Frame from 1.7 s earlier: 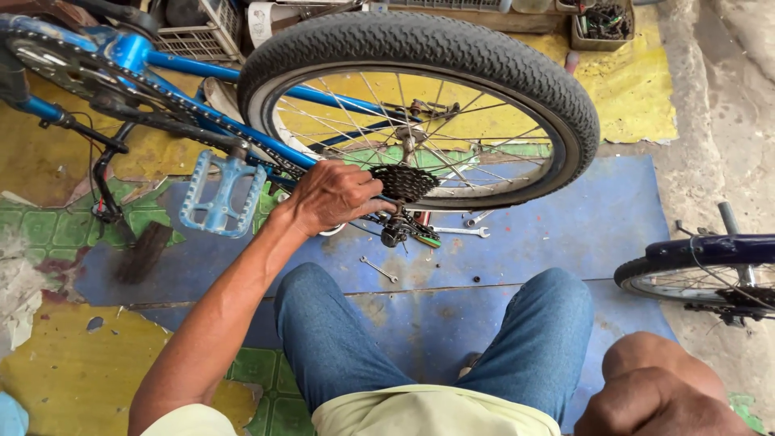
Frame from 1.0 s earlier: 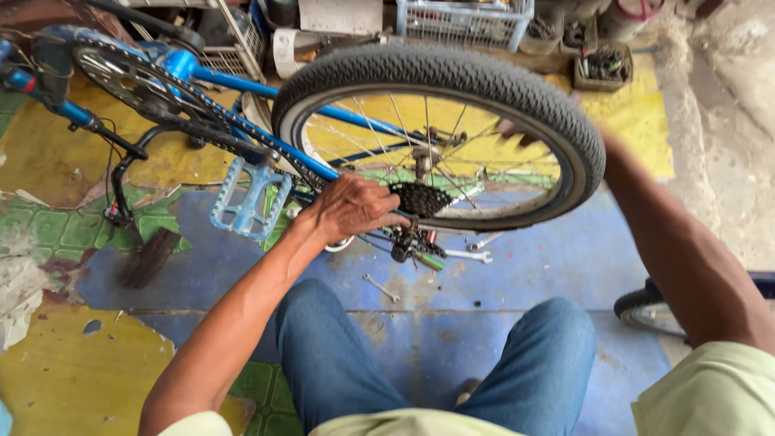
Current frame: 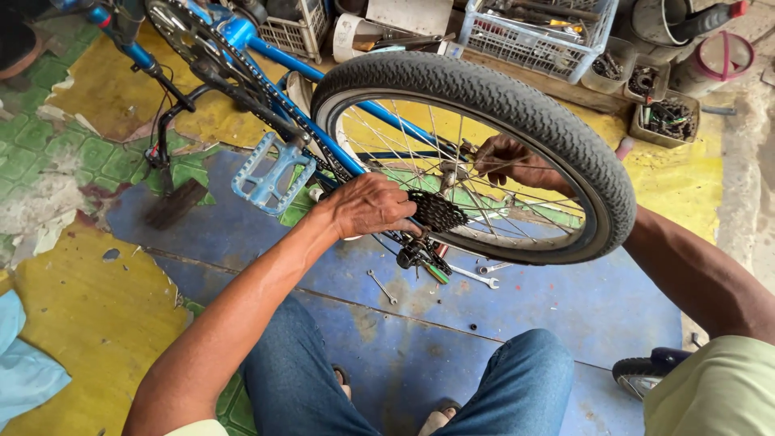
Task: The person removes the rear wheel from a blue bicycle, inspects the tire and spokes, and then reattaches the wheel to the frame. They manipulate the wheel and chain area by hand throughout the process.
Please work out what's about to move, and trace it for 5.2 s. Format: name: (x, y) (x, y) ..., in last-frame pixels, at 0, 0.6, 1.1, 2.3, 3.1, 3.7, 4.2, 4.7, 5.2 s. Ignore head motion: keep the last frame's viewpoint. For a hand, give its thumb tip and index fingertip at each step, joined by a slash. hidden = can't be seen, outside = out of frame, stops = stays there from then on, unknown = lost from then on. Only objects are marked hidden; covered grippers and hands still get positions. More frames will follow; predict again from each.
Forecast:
left hand: (414, 234)/(391, 214) (417, 231)/(393, 211) (420, 234)/(395, 212) (428, 236)/(397, 215) (429, 234)/(397, 214) (430, 235)/(398, 214) (431, 231)/(397, 212) (420, 220)/(411, 199) (419, 191)/(404, 189)
right hand: (477, 169)/(477, 171) (584, 135)/(523, 133) (566, 210)/(578, 176) (592, 180)/(602, 151) (597, 181)/(608, 148) (591, 181)/(603, 152) (589, 181)/(611, 154) (585, 177)/(612, 158) (579, 178)/(606, 158)

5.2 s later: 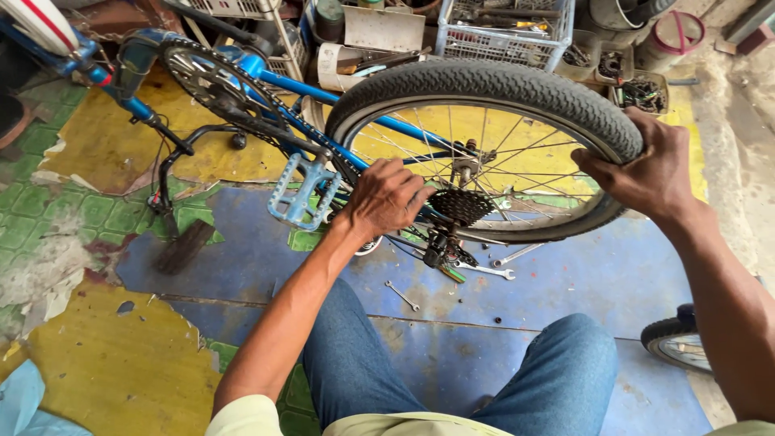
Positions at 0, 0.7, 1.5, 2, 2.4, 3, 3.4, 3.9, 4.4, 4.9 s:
left hand: (430, 191)/(414, 192) (434, 224)/(398, 204) (429, 229)/(399, 207) (426, 228)/(396, 209) (428, 226)/(401, 206) (433, 228)/(400, 208) stops
right hand: (576, 154)/(597, 133) (593, 193)/(592, 172) (598, 194)/(588, 192) (597, 197)/(587, 192) (596, 197)/(586, 189) (599, 194)/(590, 187) (601, 193)/(590, 188) (602, 194)/(593, 182) (605, 196)/(595, 181) (598, 201)/(589, 193)

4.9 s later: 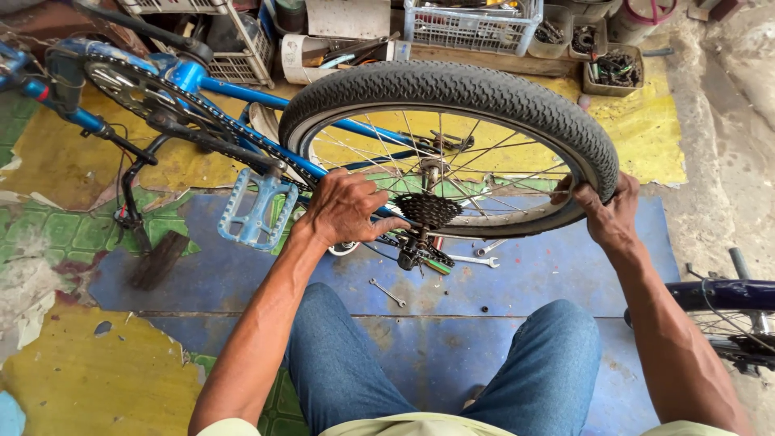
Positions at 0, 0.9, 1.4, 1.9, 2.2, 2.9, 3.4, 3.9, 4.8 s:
bicycle rear wheel with knobby tire and cassette: (444, 155) (448, 155) (448, 156) (453, 150) (460, 147) (545, 105) (699, 114) (644, 130) (593, 183)
right hand: (573, 190)/(565, 180) (578, 202)/(568, 195) (577, 203)/(571, 188) (556, 179)/(573, 155) (563, 157)/(588, 114) (642, 101)/(681, 55) (717, 76)/(766, 45) (690, 108)/(727, 102) (599, 168)/(616, 166)

